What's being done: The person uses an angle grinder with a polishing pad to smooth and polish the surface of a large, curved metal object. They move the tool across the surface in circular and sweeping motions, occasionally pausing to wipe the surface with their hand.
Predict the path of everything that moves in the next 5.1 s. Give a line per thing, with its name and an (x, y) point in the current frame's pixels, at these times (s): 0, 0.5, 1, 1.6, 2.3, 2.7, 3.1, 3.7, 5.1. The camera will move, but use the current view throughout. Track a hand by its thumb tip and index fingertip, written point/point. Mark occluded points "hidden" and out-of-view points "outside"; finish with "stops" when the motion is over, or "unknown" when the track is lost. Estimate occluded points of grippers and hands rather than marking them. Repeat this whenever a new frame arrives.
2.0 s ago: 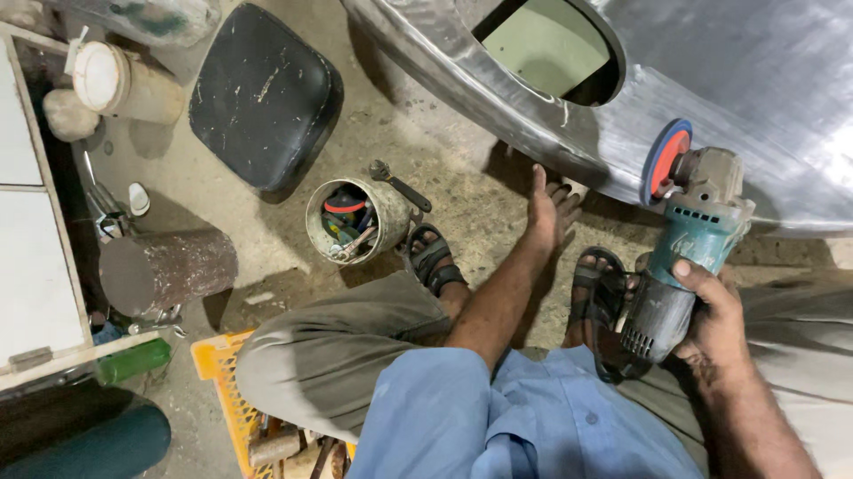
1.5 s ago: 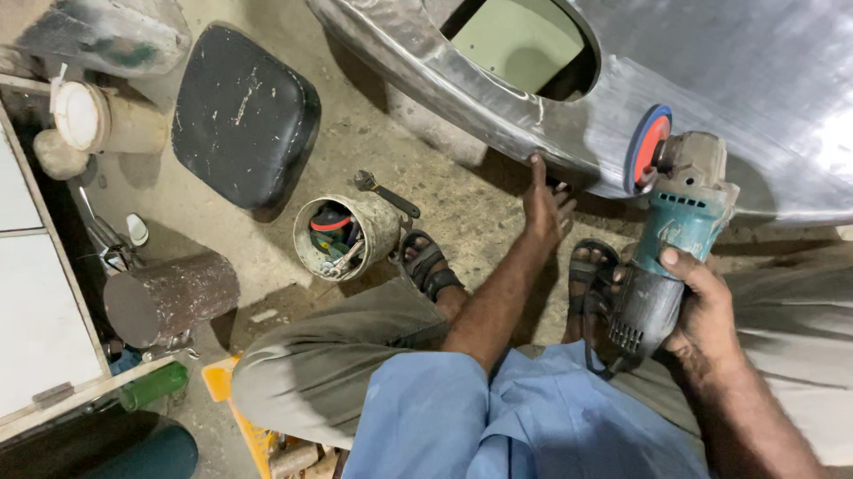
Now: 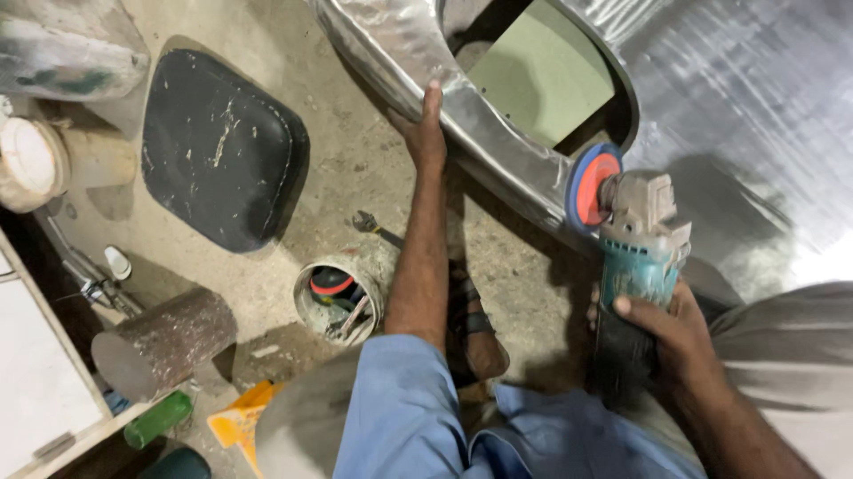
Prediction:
teal angle grinder with polishing pad: (636, 273) (641, 148) (541, 83) (521, 75) (517, 76) (484, 83) (460, 96) (497, 104) (495, 124)
left hand: (425, 84)/(391, 101) (444, 179)/(438, 152) (510, 105)/(530, 100) (523, 89)/(536, 110) (516, 97)/(531, 115) (492, 101)/(506, 126) (467, 111)/(484, 119) (503, 117)/(518, 129) (506, 138)/(514, 144)
right hand: (622, 303)/(614, 271) (617, 183)/(644, 134) (538, 89)/(536, 62) (518, 111)/(554, 46) (508, 109)/(549, 37) (479, 118)/(506, 47) (457, 128)/(477, 60) (494, 135)/(523, 66) (490, 156)/(513, 89)

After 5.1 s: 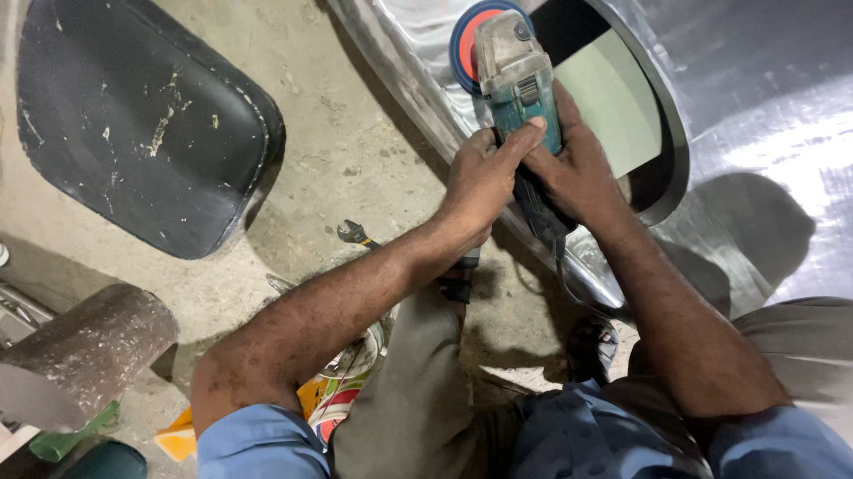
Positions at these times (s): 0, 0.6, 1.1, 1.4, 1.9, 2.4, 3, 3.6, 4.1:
teal angle grinder with polishing pad: (522, 109) (550, 112) (527, 122) (523, 121) (536, 133) (548, 142) (534, 144) (537, 145) (543, 147)
left hand: (537, 124)/(536, 134) (558, 133)/(554, 145) (543, 137)/(537, 152) (536, 133)/(525, 143) (542, 154)/(548, 156) (553, 162)/(558, 161) (546, 160)/(547, 163) (546, 156)/(547, 166) (550, 161)/(551, 172)
right hand: (515, 142)/(543, 76) (536, 147)/(582, 83) (522, 154)/(550, 93) (518, 152)/(537, 92) (521, 167)/(564, 96) (537, 174)/(579, 112) (529, 179)/(540, 126) (529, 174)/(553, 113) (532, 180)/(570, 115)

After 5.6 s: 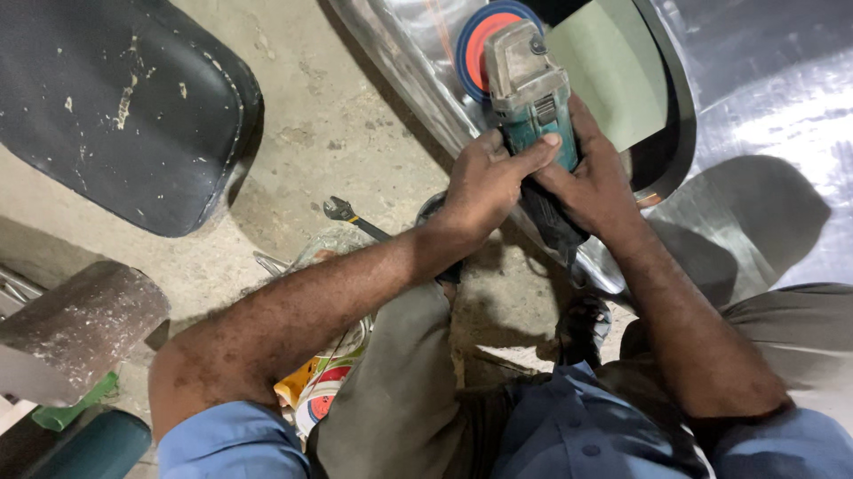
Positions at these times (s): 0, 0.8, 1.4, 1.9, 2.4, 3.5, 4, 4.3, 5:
teal angle grinder with polishing pad: (537, 122) (543, 121) (552, 121) (546, 143) (556, 133) (549, 155) (559, 137) (567, 147) (551, 180)
left hand: (545, 143)/(546, 145) (555, 135)/(550, 142) (559, 140)/(561, 135) (554, 162)/(560, 154) (560, 152)/(558, 151) (561, 173)/(561, 173) (564, 153)/(561, 159) (574, 167)/(564, 166) (566, 197)/(564, 183)
right hand: (529, 164)/(558, 87) (533, 162)/(565, 82) (535, 159)/(580, 83) (535, 185)/(565, 103) (541, 170)/(574, 94) (535, 194)/(565, 117) (543, 170)/(587, 101) (550, 175)/(595, 108) (540, 218)/(571, 141)

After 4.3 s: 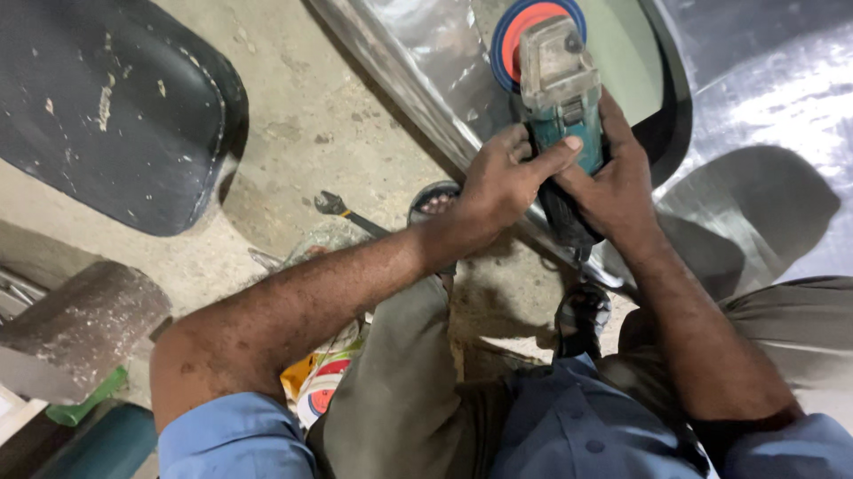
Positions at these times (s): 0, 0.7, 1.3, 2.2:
teal angle grinder with polishing pad: (565, 126) (549, 162) (571, 149) (564, 174)
left hand: (572, 147)/(563, 147) (564, 178)/(563, 164) (578, 169)/(576, 168) (578, 195)/(578, 195)
right hand: (548, 157)/(592, 84) (539, 202)/(569, 120) (557, 184)/(601, 106) (555, 214)/(575, 135)

